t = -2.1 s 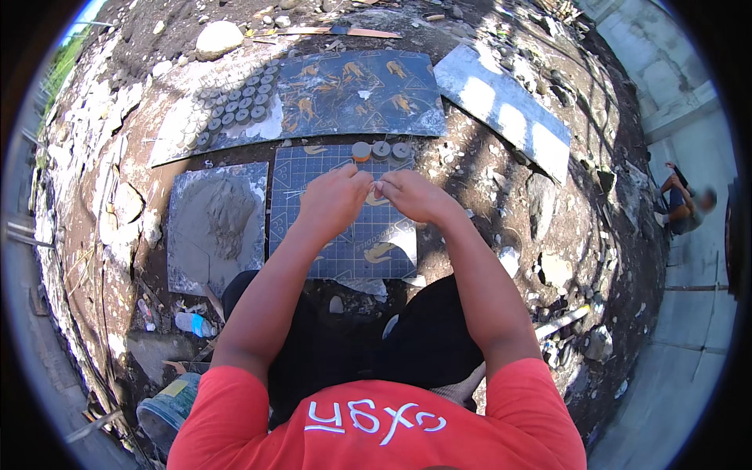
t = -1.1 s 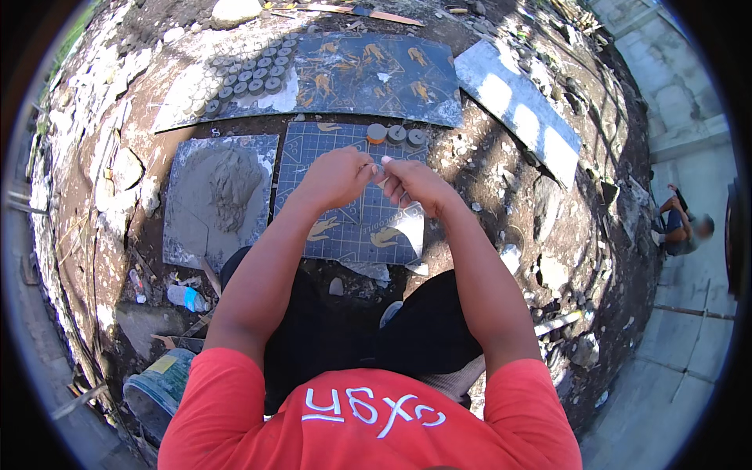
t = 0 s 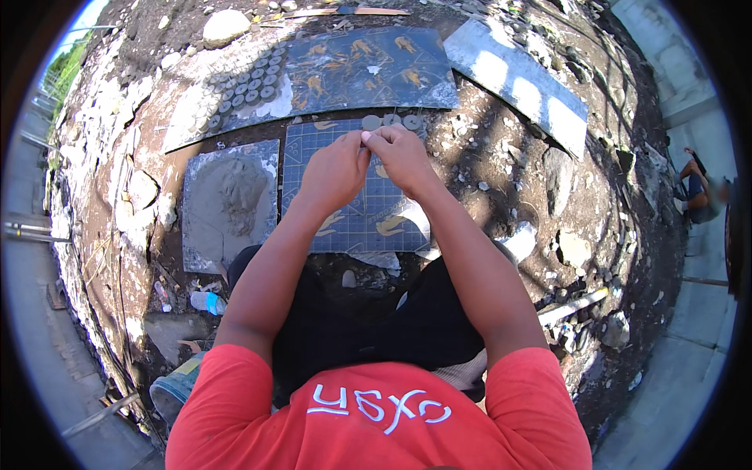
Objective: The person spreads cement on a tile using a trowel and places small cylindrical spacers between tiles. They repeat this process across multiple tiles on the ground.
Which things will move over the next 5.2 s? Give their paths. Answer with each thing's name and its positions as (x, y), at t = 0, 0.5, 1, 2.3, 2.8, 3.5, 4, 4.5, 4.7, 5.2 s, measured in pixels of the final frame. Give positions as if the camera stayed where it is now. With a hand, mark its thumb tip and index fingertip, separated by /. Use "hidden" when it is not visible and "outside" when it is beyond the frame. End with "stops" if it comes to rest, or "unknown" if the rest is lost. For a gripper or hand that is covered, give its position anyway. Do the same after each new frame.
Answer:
short piece of tie wire: (363, 140) (346, 126) (312, 115) hidden hidden hidden (373, 120) stops
left hand: (367, 148)/(360, 144) (356, 134)/(346, 138) (331, 119)/(317, 124) (350, 102)/(352, 104) (354, 115)/(356, 116) (358, 116)/(357, 117) (362, 77)/(356, 69) (366, 142)/(354, 117) (365, 139)/(359, 118) (368, 136)/(361, 116)
right hand: (366, 138)/(370, 144) (357, 120)/(350, 131) (331, 102)/(320, 110) (308, 215)/(311, 215) (324, 256)/(317, 247) (332, 248)/(324, 240) (339, 247)/(328, 240) stops

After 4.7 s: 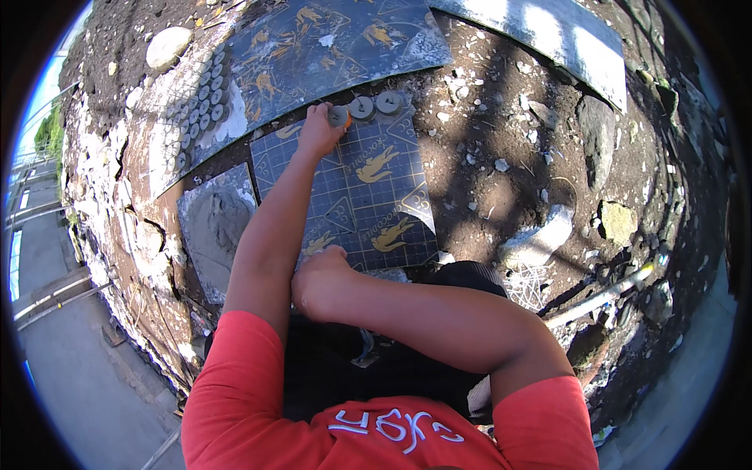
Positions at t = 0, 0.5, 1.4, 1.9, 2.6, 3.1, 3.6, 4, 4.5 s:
orange plastic ring mold: (340, 116) (340, 114) (339, 113) (339, 114) (335, 111) (321, 104) (89, 183) hidden (193, 418)
left hand: (342, 130)/(328, 105) (344, 126)/(329, 102) (340, 127)/(332, 103) (339, 127)/(331, 102) (337, 124)/(327, 99) (329, 114)/(311, 95) (102, 183)/(91, 159) unknown
right hand: (320, 307)/(313, 291) (319, 303)/(312, 289) (318, 299)/(314, 287) (322, 303)/(314, 288) (319, 302)/(312, 286) (319, 306)/(312, 290) (283, 313)/(279, 306) (292, 288)/(299, 262) (307, 251)/(319, 224)

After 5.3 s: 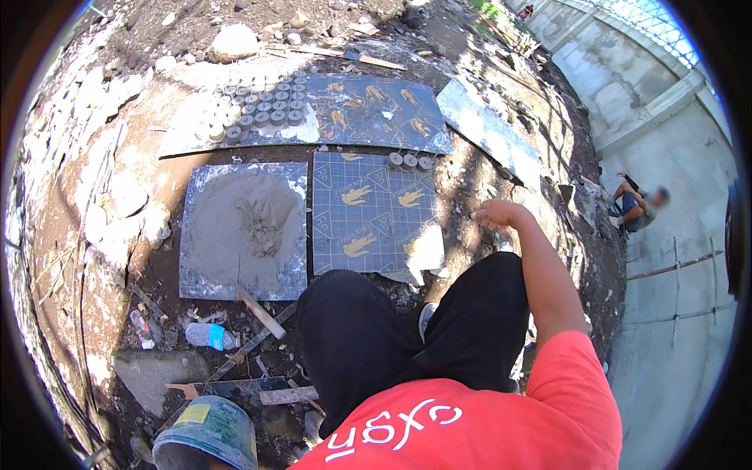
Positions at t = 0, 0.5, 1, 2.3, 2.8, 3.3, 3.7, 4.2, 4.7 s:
orange plastic ring mold: hidden hidden hidden hidden hidden hidden hidden (79, 399) (412, 250)
left hand: (186, 402)/(195, 405) (181, 342)/(188, 347) (180, 324)/(186, 329) (171, 320)/(174, 325) (166, 347)/(170, 350) (160, 328)/(162, 333) (165, 288)/(161, 295) (69, 376)/(64, 376) (417, 267)/(405, 244)
right hand: (471, 215)/(479, 217) (489, 234)/(493, 240) (487, 207)/(491, 208) (475, 261)/(467, 273) (480, 261)/(472, 272) (483, 267)/(469, 271) (464, 262)/(452, 265) (460, 253)/(455, 263) (453, 205)/(444, 201)

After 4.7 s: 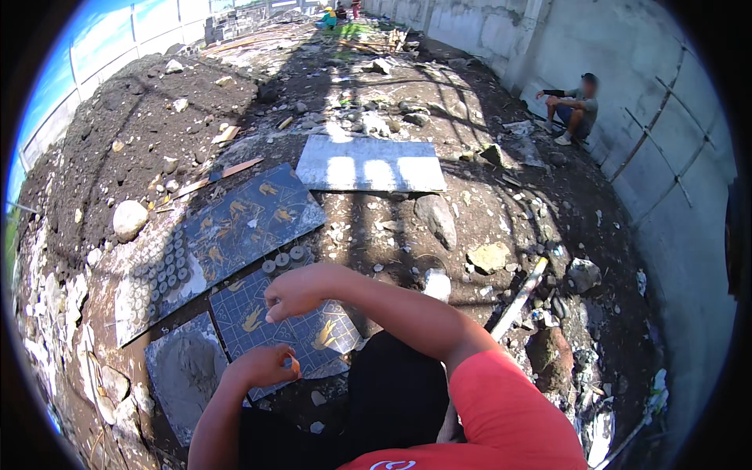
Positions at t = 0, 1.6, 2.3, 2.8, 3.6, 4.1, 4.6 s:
orange plastic ring mold: (290, 362) hidden hidden (253, 310) (260, 292) (240, 298) (234, 305)
left hand: (297, 378)/(287, 357) (288, 360)/(274, 350) (298, 365)/(291, 350) (270, 316)/(249, 298) (274, 294)/(250, 276) (258, 306)/(230, 284) (254, 318)/(229, 291)
right hand: (275, 319)/(283, 309) (308, 312)/(310, 305) (319, 312)/(319, 306) (350, 283)/(353, 282) (287, 282)/(297, 278) (252, 298)/(256, 296) (249, 299)/(244, 312)

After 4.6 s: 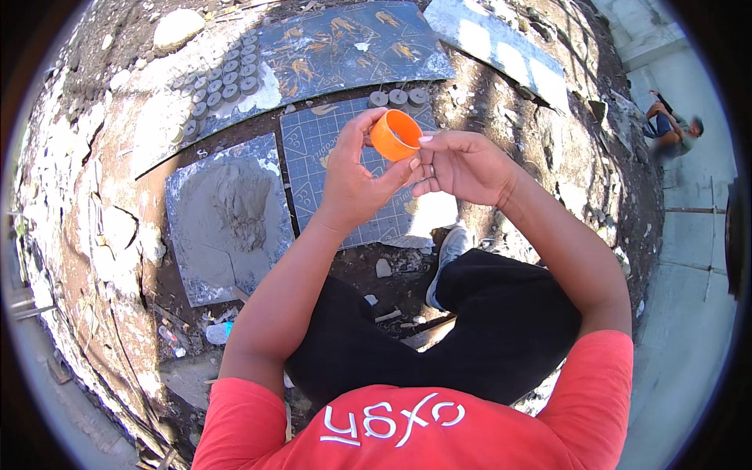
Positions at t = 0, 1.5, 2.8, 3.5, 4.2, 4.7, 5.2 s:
orange plastic ring mold: (396, 135) (350, 107) (358, 105) stops
wooden-handled trowel: (235, 287) (235, 287) (235, 287) (220, 287) (216, 268) (204, 266) (210, 290)
left hand: (410, 162)/(384, 114) (355, 119)/(335, 99) (193, 292)/(205, 303) (247, 297)/(248, 300) (232, 297)/(220, 277) (225, 303)/(209, 284) (229, 332)/(210, 313)
right hand: (426, 135)/(398, 149) (488, 231)/(490, 228) (469, 230)/(479, 226) (424, 202)/(435, 201) (450, 203)/(458, 197) (442, 192)/(452, 193) (447, 198)/(452, 196)

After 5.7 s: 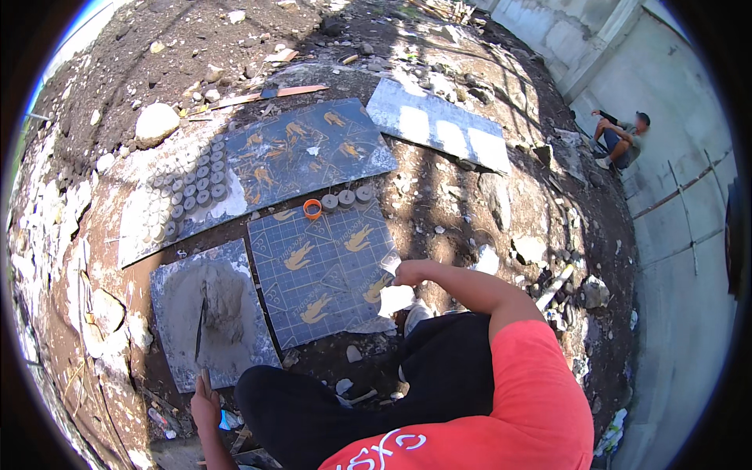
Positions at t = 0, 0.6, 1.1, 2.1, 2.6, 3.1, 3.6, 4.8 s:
wooden-handled trowel: (199, 355) (215, 386) (219, 383) (207, 372) (201, 363) (193, 353) (191, 358) (240, 376)
left hand: (210, 394)/(196, 374) (238, 410)/(235, 408) (237, 400)/(236, 400) (227, 390)/(228, 401) (219, 383)/(220, 390) (217, 389)/(215, 389) (217, 393)/(212, 383) (240, 383)/(251, 393)
right hand: (394, 285)/(405, 283) (408, 286)/(416, 285) (410, 281)/(419, 278) (407, 288)/(412, 285) (411, 287)/(413, 283) (408, 282)/(409, 281) (398, 284)/(405, 281) (425, 277)/(430, 275)

